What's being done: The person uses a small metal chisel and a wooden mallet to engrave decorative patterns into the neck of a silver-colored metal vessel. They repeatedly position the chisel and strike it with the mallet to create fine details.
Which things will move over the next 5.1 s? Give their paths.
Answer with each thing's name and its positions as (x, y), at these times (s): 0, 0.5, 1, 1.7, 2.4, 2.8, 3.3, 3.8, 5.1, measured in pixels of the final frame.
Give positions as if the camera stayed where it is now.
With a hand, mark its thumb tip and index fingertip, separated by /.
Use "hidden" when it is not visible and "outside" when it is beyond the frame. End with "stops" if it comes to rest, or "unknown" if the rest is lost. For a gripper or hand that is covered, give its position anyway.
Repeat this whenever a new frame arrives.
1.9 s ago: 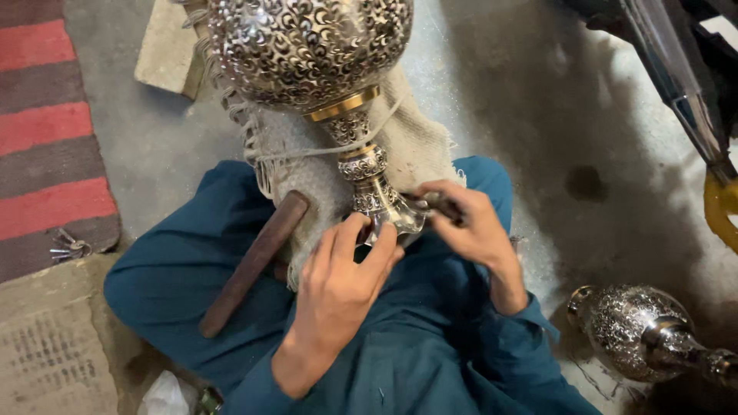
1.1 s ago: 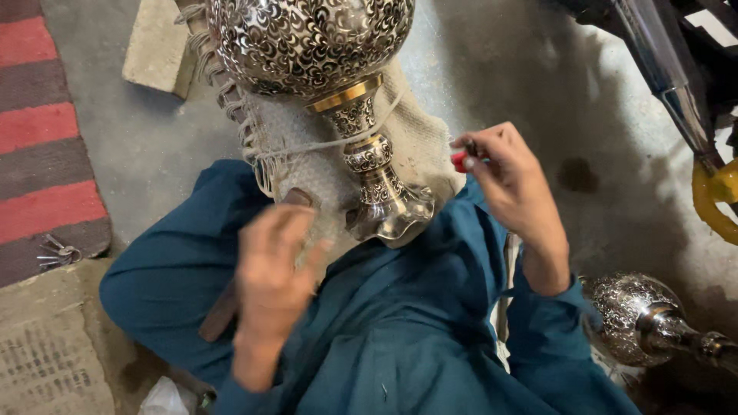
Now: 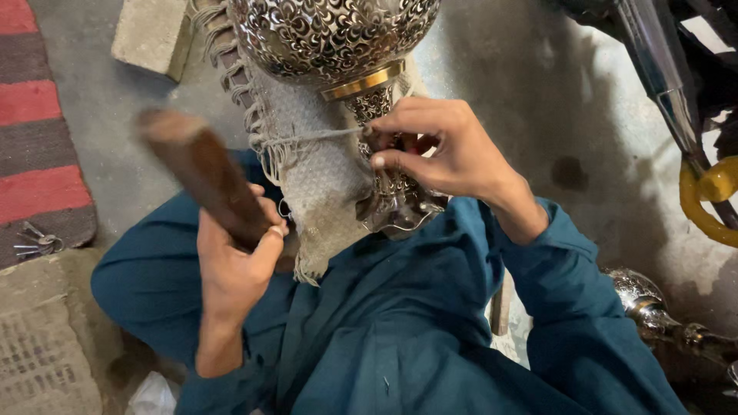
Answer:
dark wooden mallet stick: (213, 187) (267, 185) (281, 166) (278, 159) (282, 143) (282, 150) (258, 134) (230, 137) (249, 178)
left hand: (277, 232)/(252, 195) (274, 233)/(259, 186) (260, 216)/(248, 151) (255, 200)/(251, 127) (256, 193)/(245, 118) (257, 191)/(248, 114) (263, 188)/(251, 113) (253, 195)/(225, 138) (274, 223)/(256, 192)

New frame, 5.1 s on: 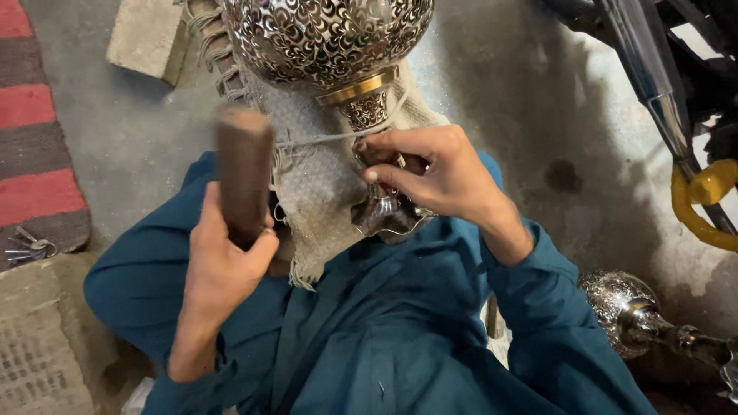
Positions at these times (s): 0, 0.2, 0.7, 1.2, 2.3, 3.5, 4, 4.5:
dark wooden mallet stick: (244, 182) (268, 183) (287, 172) (276, 170) (272, 161) (269, 153) (275, 151) (291, 167)
small metal chisel with red band: (367, 156) (367, 156) (372, 158) (408, 164) (410, 154) (390, 161) (382, 159) (384, 159)
left hand: (270, 227)/(252, 197) (271, 230)/(253, 182) (259, 216)/(242, 144) (257, 222)/(245, 152) (247, 197)/(263, 122) (266, 216)/(243, 139) (273, 213)/(254, 135) (271, 205)/(269, 121)
right hand: (370, 172)/(363, 143) (372, 178)/(366, 143) (375, 179)/(372, 146) (405, 171)/(402, 147) (402, 154)/(400, 128) (387, 174)/(384, 146) (381, 175)/(381, 142) (380, 177)/(382, 157)

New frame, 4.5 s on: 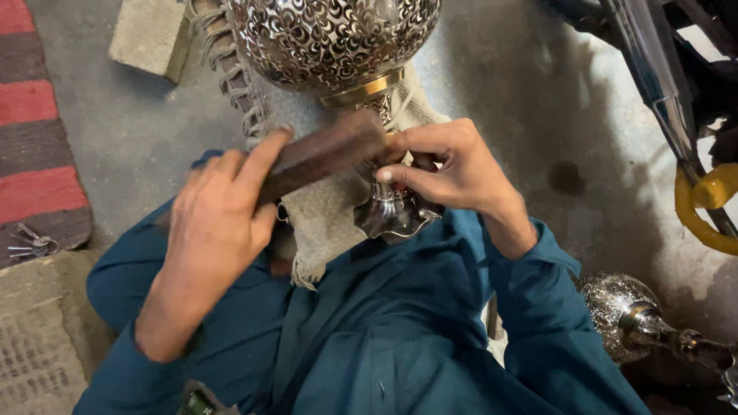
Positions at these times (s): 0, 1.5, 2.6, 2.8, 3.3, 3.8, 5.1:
dark wooden mallet stick: (294, 167) (269, 138) (258, 140) (259, 142) (296, 145) (270, 157) (296, 153)
small metal chisel with red band: (387, 159) (378, 160) (373, 160) stops
left hand: (274, 204)/(272, 121) (269, 196)/(249, 114) (269, 195)/(265, 120) (267, 196)/(257, 122) (267, 195)/(251, 123) (276, 210)/(249, 140) (270, 199)/(258, 123)
right hand: (383, 178)/(385, 157) (381, 178)/(375, 153) (380, 179)/(369, 150) (382, 180)/(371, 151) (381, 178)/(368, 147) (376, 180)/(371, 149) (379, 179)/(370, 155)

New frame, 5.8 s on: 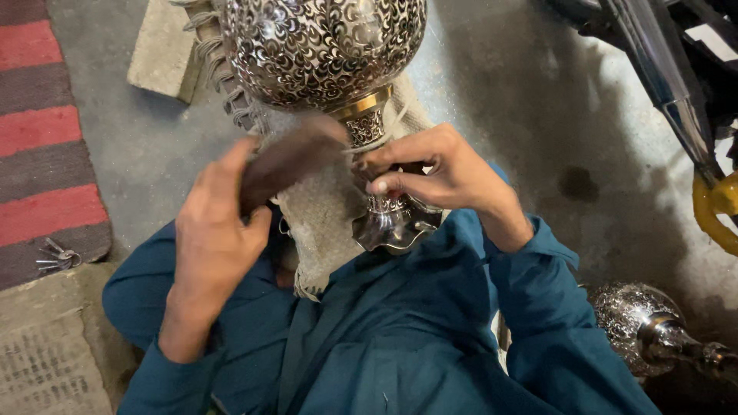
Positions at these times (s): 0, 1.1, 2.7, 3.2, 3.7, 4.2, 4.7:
dark wooden mallet stick: (285, 165) (273, 250) (266, 263) (266, 263) (266, 263) (257, 232) (236, 195)
small metal chisel with red band: (368, 173) (465, 174) hidden hidden (470, 27) (393, 172) (392, 180)
left hand: (260, 208)/(250, 141) (282, 272)/(264, 219) unknown
right hand: (378, 187)/(365, 165) (476, 181)/(465, 173) (248, 381)/(217, 353) outside outside/(478, 1) (390, 189)/(386, 163) (389, 191)/(388, 167)

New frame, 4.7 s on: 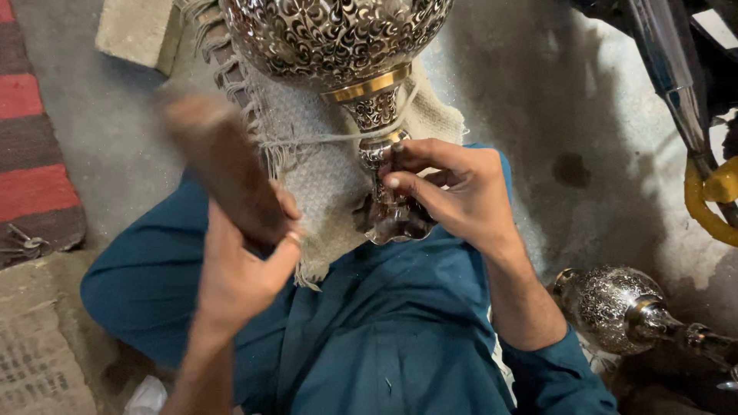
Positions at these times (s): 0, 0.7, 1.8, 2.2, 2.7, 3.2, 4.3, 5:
dark wooden mallet stick: (231, 179) (297, 144) (310, 115) (293, 134) (193, 210) (293, 169) (272, 159) (283, 142)
left hand: (297, 235)/(268, 191) (255, 206)/(254, 127) (255, 175)/(279, 83) (241, 190)/(246, 105) (300, 218)/(267, 179) (271, 233)/(257, 163) (252, 201)/(259, 119) (254, 195)/(255, 114)

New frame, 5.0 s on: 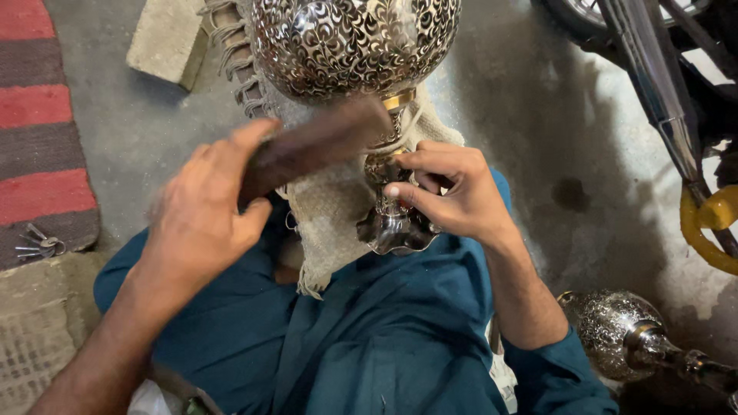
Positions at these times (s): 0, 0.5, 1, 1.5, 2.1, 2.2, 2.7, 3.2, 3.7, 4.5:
dark wooden mallet stick: (294, 156) (306, 153) (289, 172) (278, 162) (305, 160) (297, 161) (286, 140) (289, 170) (278, 154) (267, 130)
left hand: (263, 205)/(270, 129) (272, 204)/(269, 124) (263, 206)/(276, 134) (268, 221)/(252, 158) (272, 214)/(266, 133) (269, 209)/(272, 134) (272, 204)/(265, 124) (266, 206)/(277, 132) (265, 209)/(249, 141) (264, 204)/(263, 120)

